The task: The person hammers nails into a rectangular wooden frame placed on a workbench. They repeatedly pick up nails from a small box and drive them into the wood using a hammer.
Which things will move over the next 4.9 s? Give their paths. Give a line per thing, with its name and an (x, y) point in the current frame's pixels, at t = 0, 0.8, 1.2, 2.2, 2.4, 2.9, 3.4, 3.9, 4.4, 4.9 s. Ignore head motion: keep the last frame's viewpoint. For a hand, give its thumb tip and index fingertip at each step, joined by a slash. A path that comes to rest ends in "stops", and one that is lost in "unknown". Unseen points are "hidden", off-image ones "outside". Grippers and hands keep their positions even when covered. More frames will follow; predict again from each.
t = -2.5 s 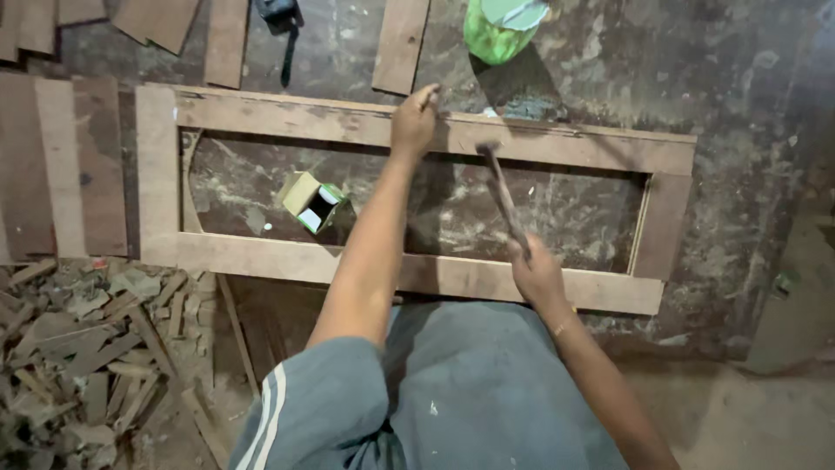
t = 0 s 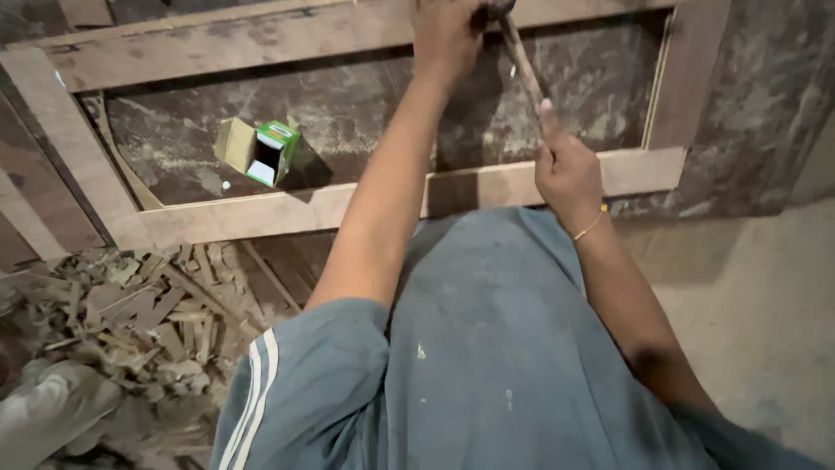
wooden-handled hammer: (526, 72) (599, 97) (605, 125) (576, 56) (573, 58) (487, 71) (341, 52) (327, 50) (330, 37) (352, 26)
left hand: (481, 16)/outside (452, 39)/outside (278, 157)/(265, 149) (231, 165)/(234, 164) (217, 182)/(214, 181) (278, 70)/(259, 53) (285, 25)/(268, 17) (281, 16)/(265, 11) unknown
right hand: (543, 146)/(545, 99) (567, 154)/(595, 135) (585, 151)/(611, 143) (582, 126)/(593, 81) (580, 126)/(594, 82) (496, 162)/(518, 108) (429, 121)/(381, 84) (412, 116)/(360, 83) (423, 110)/(370, 66) (418, 116)/(374, 87)

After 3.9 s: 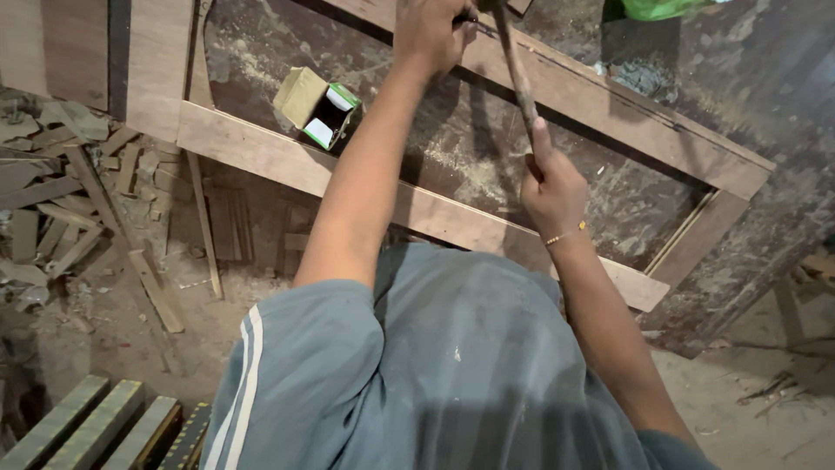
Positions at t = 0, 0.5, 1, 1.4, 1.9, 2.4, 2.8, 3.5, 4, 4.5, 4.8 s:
wooden-handled hammer: (519, 78) (518, 70) (574, 81) (527, 117) (527, 182) (551, 174) (553, 168) (548, 170) (452, 19) outside outside
small green cardboard nail box: (322, 111) (322, 111) (322, 111) (322, 111) (322, 111) (323, 75) (273, 32) (241, 50) stops
right hand: (534, 163)/(537, 118) (538, 164)/(541, 111) (552, 167)/(570, 131) (528, 178)/(543, 152) (530, 225)/(543, 198) (544, 223)/(569, 192) (544, 220)/(569, 190) (542, 225)/(561, 197) (490, 105)/(486, 53) (480, 67)/(458, 15) (479, 66)/(458, 8)

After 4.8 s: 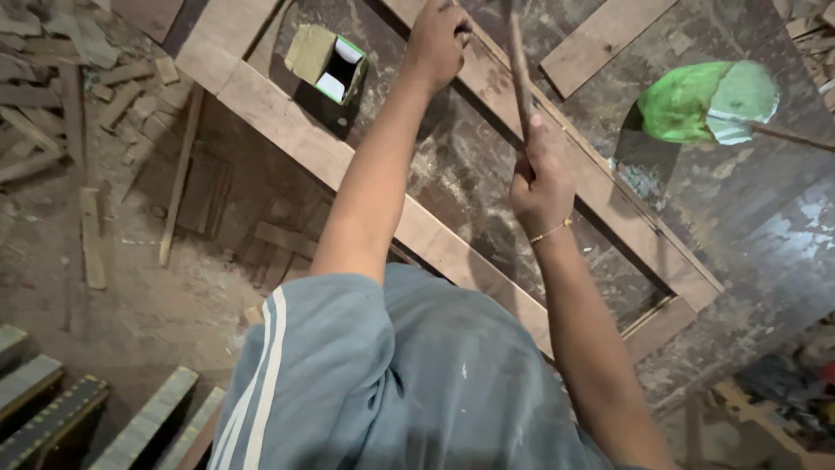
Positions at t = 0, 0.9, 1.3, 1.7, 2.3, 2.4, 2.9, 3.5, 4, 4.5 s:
wooden-handled hammer: (521, 78) (539, 96) (534, 176) (539, 158) (514, 101) (508, 97) (526, 93) (510, 89) (545, 167) (594, 189)
left hand: (465, 29)/(463, 22) (452, 15)/(447, 1) (433, 47)/(435, 44) (454, 41)/(456, 21) (467, 46)/(469, 37) (467, 37)/(469, 38) (461, 33)/(452, 19) (449, 28)/(448, 16) (449, 25)/(446, 5) (449, 245)/(453, 236)
right hand: (530, 159)/(535, 111) (527, 175)/(550, 145) (527, 237)/(547, 208) (527, 222)/(555, 189) (525, 183)/(530, 139) (526, 176)/(528, 132) (528, 180)/(542, 138) (520, 183)/(528, 146) (532, 231)/(536, 214) (558, 244)/(574, 229)

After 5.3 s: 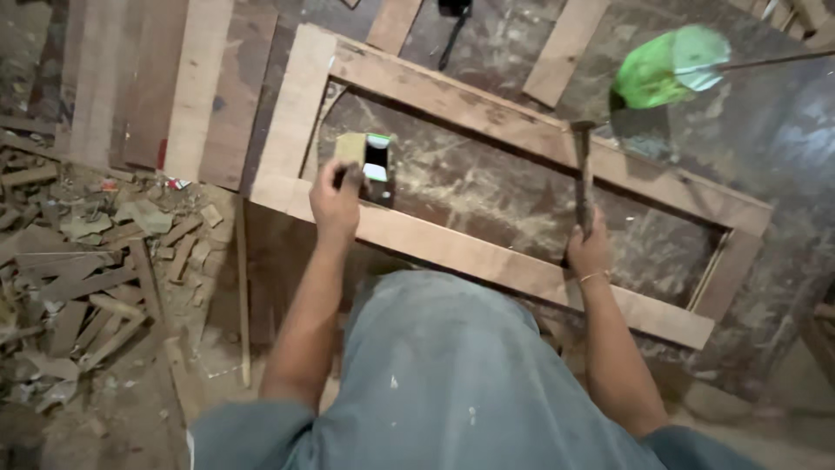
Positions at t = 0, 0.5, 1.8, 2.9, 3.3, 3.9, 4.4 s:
wooden-handled hammer: (584, 180) (519, 145) (472, 92) (485, 73) (472, 105) (474, 99) (473, 93)
left hand: (359, 171)/(358, 169) (431, 82)/(425, 77) (402, 149)/(399, 146) (400, 143)/(398, 143) (367, 99)/(362, 99) (343, 51)/(340, 49) (343, 29)/(338, 26)
right hand: (576, 231)/(592, 208) (521, 193)/(533, 167) (496, 149)/(495, 110) (498, 132)/(499, 103) (492, 160)/(487, 120) (491, 152)/(491, 113) (490, 143)/(490, 105)

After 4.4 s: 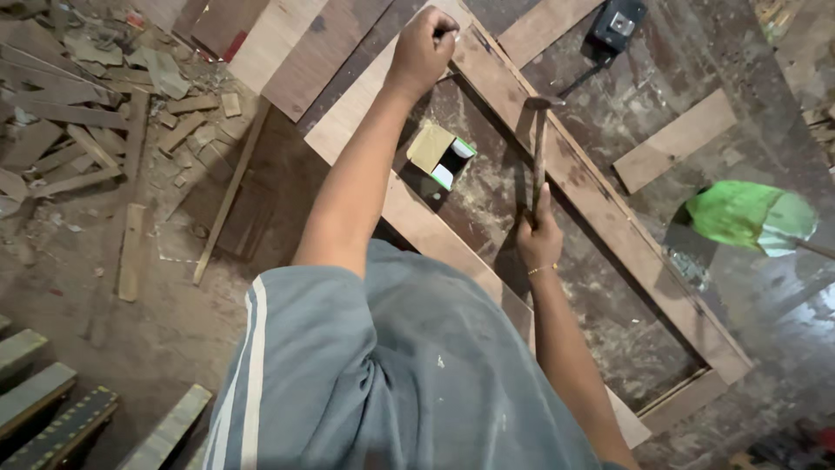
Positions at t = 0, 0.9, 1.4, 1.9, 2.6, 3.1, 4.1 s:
wooden-handled hammer: (539, 161) (508, 89) (498, 83) (516, 65) (490, 80) (491, 83) (487, 92)
left hand: (452, 33)/(448, 26) (461, 47)/outside (460, 48)/outside (435, 42)/(439, 6) (457, 48)/(448, 41) (444, 47)/(441, 28) (430, 48)/(439, 15)
right hand: (527, 215)/(548, 184) (527, 157)/(526, 120) (524, 155)/(517, 114) (530, 146)/(533, 102) (517, 152)/(510, 112) (519, 160)/(513, 115) (510, 164)/(502, 118)

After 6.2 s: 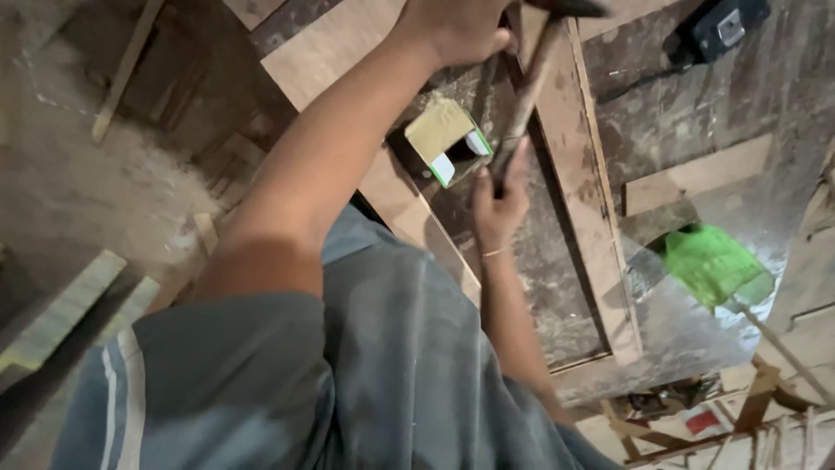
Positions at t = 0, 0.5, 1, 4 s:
wooden-handled hammer: (526, 98) (519, 108) (537, 108) (604, 111)
right hand: (485, 175)/(529, 141) (477, 175)/(513, 147) (479, 175)/(516, 146) (547, 195)/(571, 162)

